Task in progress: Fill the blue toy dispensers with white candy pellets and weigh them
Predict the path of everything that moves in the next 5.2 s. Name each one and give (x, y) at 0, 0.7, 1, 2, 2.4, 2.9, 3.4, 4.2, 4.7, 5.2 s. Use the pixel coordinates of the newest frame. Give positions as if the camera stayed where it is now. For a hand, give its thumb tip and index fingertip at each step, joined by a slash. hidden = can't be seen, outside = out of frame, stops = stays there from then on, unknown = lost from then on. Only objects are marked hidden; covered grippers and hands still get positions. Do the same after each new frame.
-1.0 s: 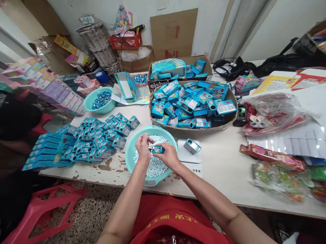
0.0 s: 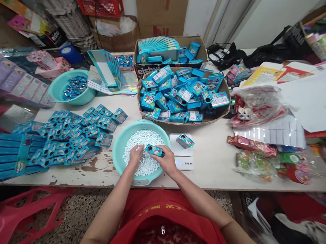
blue toy dispenser: (154, 150) (148, 151) (148, 149) (150, 153) (211, 161) stops
blue toy dispenser: (185, 141) (185, 141) (185, 141) (185, 141) (185, 141) (186, 140) (151, 147) (187, 143) stops
left hand: (144, 144)/(143, 148) (133, 131)/(134, 136) (134, 129)/(136, 137) (128, 127)/(131, 137) (149, 143)/(147, 149) (146, 141)/(147, 145) (132, 129)/(140, 139) (144, 150)/(144, 149) (146, 147)/(146, 147) (151, 142)/(150, 141)
right hand: (151, 154)/(154, 146) (144, 154)/(145, 145) (145, 153)/(146, 145) (149, 158)/(151, 149) (209, 162)/(213, 159) (186, 143)/(192, 137) (149, 151)/(150, 144) (186, 145)/(189, 140) (222, 156)/(226, 152) (232, 166)/(234, 162)

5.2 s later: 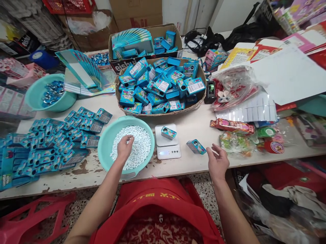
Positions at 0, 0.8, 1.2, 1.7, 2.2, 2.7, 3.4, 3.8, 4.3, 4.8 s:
blue toy dispenser: (196, 146) (196, 147) (175, 134) (169, 132) (169, 132) (169, 132) (137, 145) (137, 145) (153, 137) (168, 135)
blue toy dispenser: (169, 133) (109, 133) (89, 156) stops
left hand: (134, 137)/(134, 137) (112, 138)/(103, 132) (93, 156)/(83, 156) (109, 150)/(105, 147) (132, 148)/(132, 145) (136, 152)/(136, 152) (105, 129)/(113, 139) (103, 130)/(113, 133) (141, 141)/(139, 129) (131, 141)/(131, 137)
right hand: (209, 148)/(212, 144) (193, 146)/(200, 144) (172, 136)/(176, 131) (189, 138)/(193, 133) (199, 150)/(202, 148) (179, 141)/(184, 135) (130, 150)/(134, 143) (129, 149)/(134, 142) (147, 139)/(150, 133) (167, 132)/(171, 124)

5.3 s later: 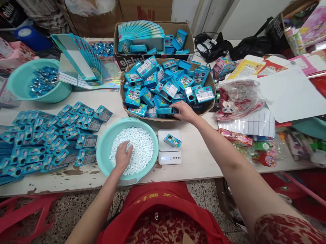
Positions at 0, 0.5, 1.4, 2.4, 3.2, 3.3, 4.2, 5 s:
blue toy dispenser: (167, 110) (193, 145) (136, 152) (139, 153) (138, 151) (140, 149) (136, 152) (134, 150)
left hand: (132, 145)/(131, 140) (152, 144)/(150, 143) (117, 139)/(119, 141) (120, 139)/(122, 140) (121, 145)/(123, 145) (131, 150)/(130, 148) (114, 138)/(117, 144) (118, 137)/(121, 143)
right hand: (173, 113)/(170, 107) (191, 142)/(197, 135) (128, 157)/(132, 149) (124, 159)/(132, 149) (130, 158)/(135, 148) (132, 156)/(137, 147) (125, 157)/(130, 149) (124, 156)/(129, 149)

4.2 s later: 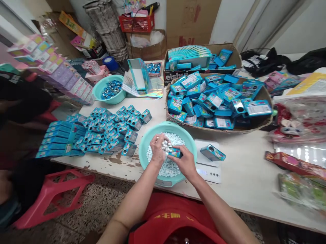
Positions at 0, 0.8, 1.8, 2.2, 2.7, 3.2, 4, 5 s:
blue toy dispenser: (213, 153) (213, 153) (213, 153) (213, 153) (213, 153) (213, 153) (176, 133) (192, 159)
blue toy dispenser: (174, 152) (174, 150) (180, 155) (179, 156) (234, 180) (255, 188) (223, 154) (215, 148)
left hand: (164, 134)/(164, 139) (169, 132)/(169, 139) (171, 150)/(168, 151) (178, 151)/(174, 150) (172, 155)/(170, 155) (188, 149)/(189, 145) (179, 136)/(176, 127) (166, 145)/(166, 150)
right hand: (168, 153)/(171, 148) (167, 153)/(172, 147) (175, 159)/(181, 151) (174, 157)/(178, 151) (229, 183)/(233, 175) (254, 187)/(258, 184) (220, 152)/(225, 150) (188, 162)/(194, 155)

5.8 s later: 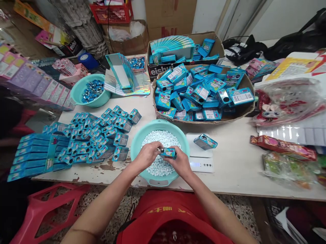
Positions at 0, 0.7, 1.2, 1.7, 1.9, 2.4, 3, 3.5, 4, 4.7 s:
blue toy dispenser: (168, 153) (137, 125) (134, 125) stops
blue toy dispenser: (205, 142) (205, 142) (205, 142) (206, 141) (201, 142) (183, 146) (173, 146) (123, 136) (126, 138) (126, 138)
blue toy dispenser: (198, 94) (198, 94) (198, 94) (198, 94) (198, 94) (198, 94) (198, 94) (198, 94) (197, 95) (193, 141)
left hand: (158, 151)/(162, 151) (137, 131)/(132, 123) (134, 129)/(128, 124) (153, 135)/(151, 132) (167, 133)/(174, 134) (168, 134)/(173, 134) (167, 149)/(170, 138) (125, 139)/(117, 135) (149, 148)/(144, 143) (170, 145)/(167, 147)
right hand: (165, 156)/(168, 150) (184, 148)/(190, 139) (219, 149)/(223, 147) (205, 143)/(211, 139) (199, 146)/(202, 138) (183, 149)/(185, 142) (176, 149)/(180, 137) (207, 106)/(208, 95) (196, 98)/(194, 93) (191, 140)/(197, 133)

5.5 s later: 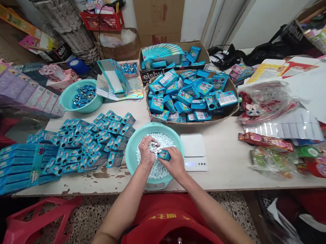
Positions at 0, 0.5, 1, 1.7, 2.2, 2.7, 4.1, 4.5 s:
blue toy dispenser: (164, 155) (163, 154) (167, 156) (169, 156) (166, 153) (184, 147) (166, 154) (166, 153)
left hand: (152, 136)/(151, 142) (152, 134)/(152, 140) (156, 136)/(155, 139) (161, 136)/(160, 140) (153, 133)/(154, 135) (176, 154)/(175, 152) (155, 134)/(154, 140) (156, 134)/(156, 141)
right hand: (159, 158)/(161, 151) (159, 157)/(160, 149) (162, 158)/(163, 150) (163, 158)/(166, 150) (165, 156)/(167, 148) (180, 151)/(185, 142) (163, 157)/(164, 150) (162, 157)/(164, 150)

